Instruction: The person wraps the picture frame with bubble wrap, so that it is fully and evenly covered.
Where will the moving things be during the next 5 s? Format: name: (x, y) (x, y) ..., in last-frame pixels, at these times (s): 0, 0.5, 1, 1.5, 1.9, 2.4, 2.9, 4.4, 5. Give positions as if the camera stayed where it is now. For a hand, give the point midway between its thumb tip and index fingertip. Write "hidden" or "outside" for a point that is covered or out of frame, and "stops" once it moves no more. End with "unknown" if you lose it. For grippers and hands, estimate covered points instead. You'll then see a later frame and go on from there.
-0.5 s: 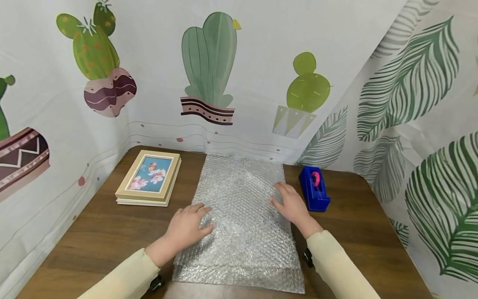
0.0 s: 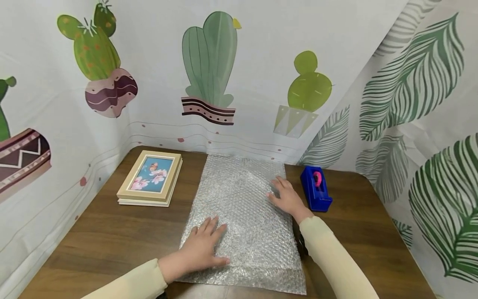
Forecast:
clear bubble wrap sheet: (243, 211) (242, 212) (242, 213) (234, 217) (231, 218) stops
clear bubble wrap sheet: (243, 227) (242, 227) (240, 228) (230, 230) (228, 231) (226, 230) (225, 229) hidden hidden
left hand: (228, 243) (235, 256) (228, 258) (201, 254) (208, 261) (208, 259) (202, 257) (196, 210) (133, 170)
right hand: (270, 188) (266, 189) (270, 194) (274, 218) (276, 205) (275, 200) (274, 203) (277, 196) (246, 171)

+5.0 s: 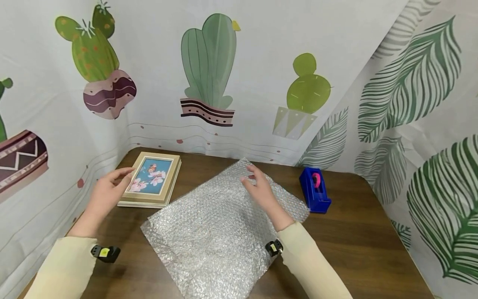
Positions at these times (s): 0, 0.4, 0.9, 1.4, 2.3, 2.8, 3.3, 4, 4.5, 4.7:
wooden picture frame with blue floral print: (149, 177) (149, 177) (149, 177) (149, 177) (149, 177) (150, 173) (156, 170) (178, 176) (201, 182) (210, 187)
left hand: (131, 172) (121, 173) (118, 181) (119, 188) (118, 189) (119, 186) (125, 183) (147, 190) (173, 198) (182, 202)
right hand: (245, 172) (218, 178) (183, 188) (168, 192) (166, 194) (168, 189) (174, 188) (198, 198) (222, 205) (230, 210)

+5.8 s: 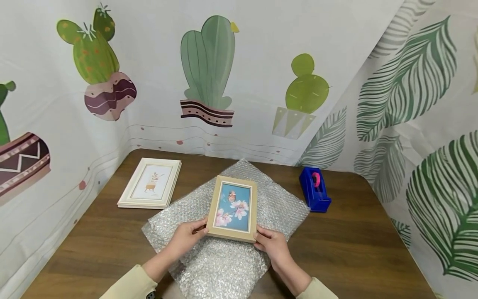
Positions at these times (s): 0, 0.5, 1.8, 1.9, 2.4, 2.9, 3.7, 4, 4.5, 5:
right hand: (256, 231) (260, 233) (258, 237) (258, 237) (260, 233) (256, 232) (235, 287) (236, 290) (240, 282) (248, 259)

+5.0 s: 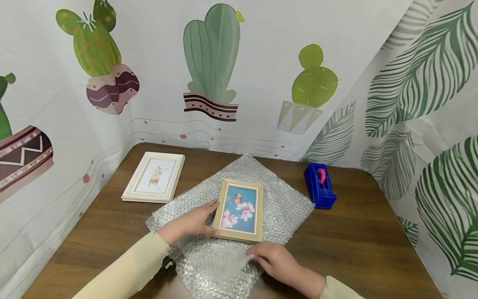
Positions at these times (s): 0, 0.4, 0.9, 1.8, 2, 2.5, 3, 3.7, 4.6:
left hand: (219, 218) (213, 214) (217, 209) (222, 204) (220, 212) (241, 228) (241, 228) stops
right hand: (251, 256) (252, 235) (251, 226) (253, 221) (254, 222) (253, 222) (253, 213) (262, 194) (269, 168)

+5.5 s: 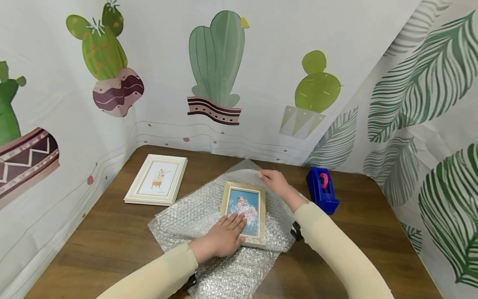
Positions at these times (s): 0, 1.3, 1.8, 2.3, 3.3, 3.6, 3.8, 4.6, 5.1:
right hand: (258, 175) (253, 208) (256, 212) (256, 211) (287, 196) (290, 197) (290, 196) (274, 182) (258, 181)

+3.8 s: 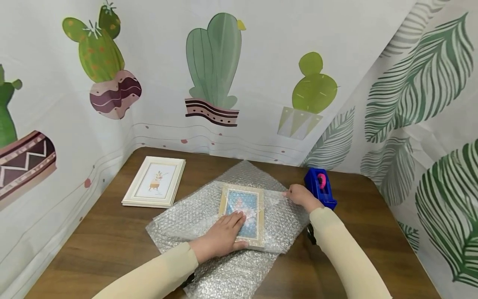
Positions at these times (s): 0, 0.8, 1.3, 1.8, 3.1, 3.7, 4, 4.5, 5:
left hand: (247, 232) (248, 233) (248, 232) (247, 233) (257, 241) (258, 254) (264, 249) (263, 247) (231, 238)
right hand: (288, 196) (273, 182) (256, 182) (245, 187) (241, 209) stops

